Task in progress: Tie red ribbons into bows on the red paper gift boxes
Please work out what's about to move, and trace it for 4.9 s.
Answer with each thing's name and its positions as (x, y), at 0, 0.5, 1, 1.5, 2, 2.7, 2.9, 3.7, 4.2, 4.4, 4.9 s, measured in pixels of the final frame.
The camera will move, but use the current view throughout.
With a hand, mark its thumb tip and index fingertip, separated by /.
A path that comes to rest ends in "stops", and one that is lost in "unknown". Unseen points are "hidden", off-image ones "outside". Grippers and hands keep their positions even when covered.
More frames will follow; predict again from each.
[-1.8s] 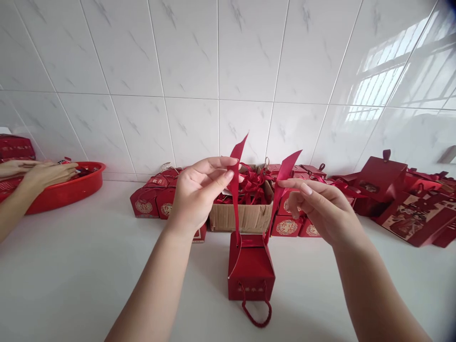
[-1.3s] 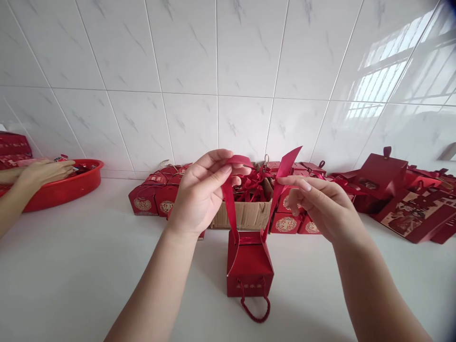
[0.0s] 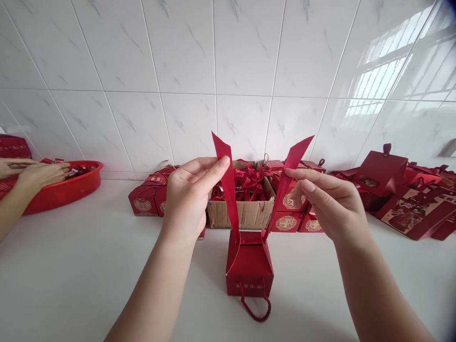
red satin ribbon: (231, 200) (235, 202) (230, 199) (230, 198) (231, 199) (232, 199) (233, 200) (261, 198) (259, 197) (259, 200) (255, 205)
left hand: (230, 159)/(226, 161) (236, 163)/(232, 167) (228, 159)/(224, 159) (223, 156)/(218, 157) (229, 159)/(224, 159) (232, 160)/(226, 160) (233, 161)/(227, 159) (268, 191)/(258, 171) (269, 194)/(262, 194) (260, 208)/(264, 197) (255, 205)/(251, 214)
right hand: (302, 184)/(289, 171) (307, 181)/(294, 168) (309, 179)/(294, 168) (316, 174)/(304, 166) (308, 177)/(295, 169) (305, 178)/(293, 168) (304, 179)/(292, 168) (272, 196)/(270, 186) (272, 194)/(262, 194) (269, 196)/(262, 198) (269, 204)/(253, 209)

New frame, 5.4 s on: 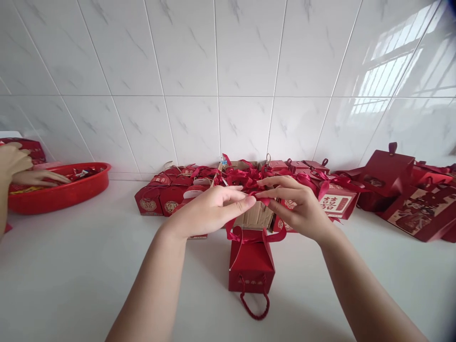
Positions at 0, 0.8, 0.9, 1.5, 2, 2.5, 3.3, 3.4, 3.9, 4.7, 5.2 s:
red gift box with rope handle: (251, 263) (249, 260) (250, 260) (250, 263) (253, 265) (254, 264) (261, 271) (262, 273) (262, 276) stops
red satin ribbon: (256, 200) (253, 240) (253, 245) (251, 247) (253, 251) (254, 252) (261, 256) (265, 255) (278, 256) (263, 258) (265, 259)
right hand: (268, 201)/(255, 198) (328, 243)/(331, 252) (329, 257)/(337, 267) (266, 244)/(269, 252) (267, 247)/(278, 265) (276, 250)/(294, 262) (291, 253)/(289, 260) (286, 254)/(275, 249) (273, 247)/(271, 251) (270, 249)/(266, 254) (271, 251)/(266, 255)

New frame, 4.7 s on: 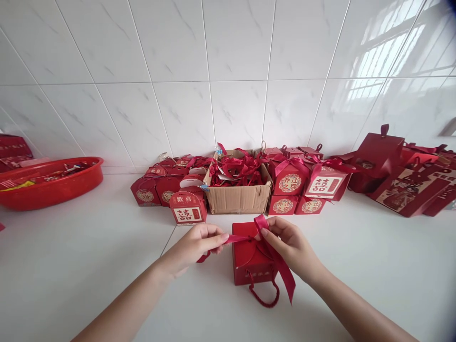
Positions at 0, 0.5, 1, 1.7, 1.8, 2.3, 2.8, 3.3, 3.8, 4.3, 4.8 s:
red gift box with rope handle: (254, 255) (255, 255) (256, 255) (256, 257) (256, 257) (256, 258) (257, 261) (258, 263) (259, 262) (255, 265) (253, 263)
red satin ribbon: (256, 237) (258, 237) (259, 237) (258, 236) (257, 236) (258, 238) (258, 239) (271, 239) (267, 230) (262, 230) (259, 234)
left hand: (231, 234)/(222, 248) (228, 241)/(218, 263) (239, 251)/(253, 239) (233, 232)/(222, 199) (225, 229)/(210, 198) (238, 242)/(236, 233) (243, 240)/(238, 244) (277, 225)/(290, 228) (266, 228)/(260, 233) (258, 236)/(258, 240) (257, 230)/(258, 236)
right hand: (262, 228)/(259, 234) (263, 229)/(259, 234) (262, 229)/(258, 235) (264, 230)/(260, 236) (264, 230)/(260, 237) (264, 231)/(259, 236) (263, 231)/(259, 237) (261, 241)/(260, 248) (267, 230)/(261, 247) (265, 232)/(271, 231) (266, 234)/(268, 232)

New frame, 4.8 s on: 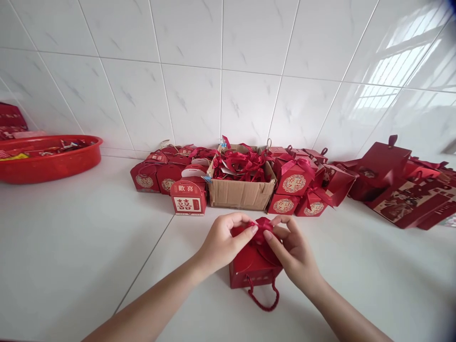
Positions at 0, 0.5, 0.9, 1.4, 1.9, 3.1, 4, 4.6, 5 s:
red satin ribbon: (261, 230) (259, 230) (260, 235) (259, 234) (259, 232) (257, 237) (260, 245) (256, 245) (254, 247)
left hand: (259, 226)/(260, 231) (253, 227)/(259, 223) (256, 233)/(258, 233) (254, 229)/(261, 228) (249, 236)/(253, 231) (250, 237)/(249, 239) (248, 242)/(247, 241) (243, 241)/(250, 243) (240, 240)/(243, 243)
right hand: (269, 230)/(270, 228) (269, 234)/(269, 225) (263, 239)/(258, 235) (263, 235)/(257, 249) (265, 232)/(253, 240) (266, 229)/(258, 213) (259, 228)/(254, 218) (263, 234)/(252, 238) (280, 232)/(250, 248)

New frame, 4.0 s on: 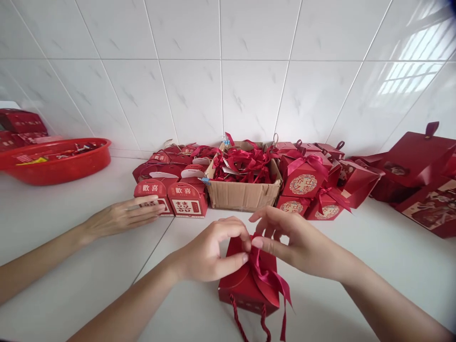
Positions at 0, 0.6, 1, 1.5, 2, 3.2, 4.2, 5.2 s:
red satin ribbon: (259, 261) (255, 261) (253, 261) (257, 264) (257, 260) (258, 255) (256, 261) (248, 252)
left hand: (245, 255)/(245, 255) (241, 253)/(248, 257) (237, 252)/(240, 256) (249, 261)/(244, 263) (247, 259)/(235, 264) (248, 253)/(228, 260) (250, 283)/(266, 282) (234, 238)/(229, 238)
right hand: (257, 241)/(253, 228) (262, 248)/(249, 252) (284, 244)/(248, 263) (278, 248)/(250, 266) (279, 246)/(256, 262) (270, 233)/(248, 222) (273, 249)/(244, 257) (273, 241)/(246, 245)

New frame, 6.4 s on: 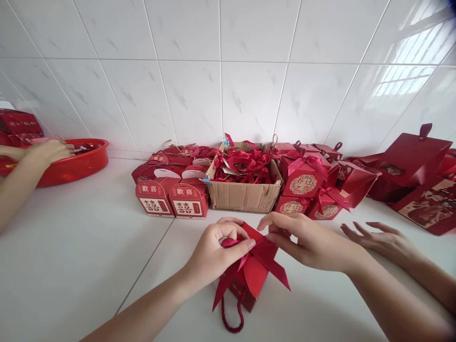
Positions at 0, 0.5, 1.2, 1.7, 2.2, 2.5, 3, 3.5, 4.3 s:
red gift box with rope handle: (247, 267) (247, 269) (248, 271) (248, 271) (245, 272) (246, 270) (245, 271) (241, 273) (241, 280)
red satin ribbon: (249, 251) (248, 253) (249, 255) (247, 252) (244, 253) (249, 253) (249, 252) (240, 255) (239, 255)
left hand: (254, 240)/(227, 252) (256, 254)/(250, 252) (257, 253)/(247, 259) (244, 231)/(242, 248) (247, 239)/(239, 248) (253, 253)/(245, 245) (251, 252)/(243, 238) (240, 228)/(231, 247) (240, 234)/(225, 248)
right hand: (273, 238)/(262, 236) (274, 238)/(268, 242) (276, 236)/(268, 235) (266, 235)/(263, 235) (261, 244)/(261, 243) (270, 240)/(272, 236) (277, 238)/(282, 239) (251, 251)/(251, 251) (250, 257)/(248, 265)

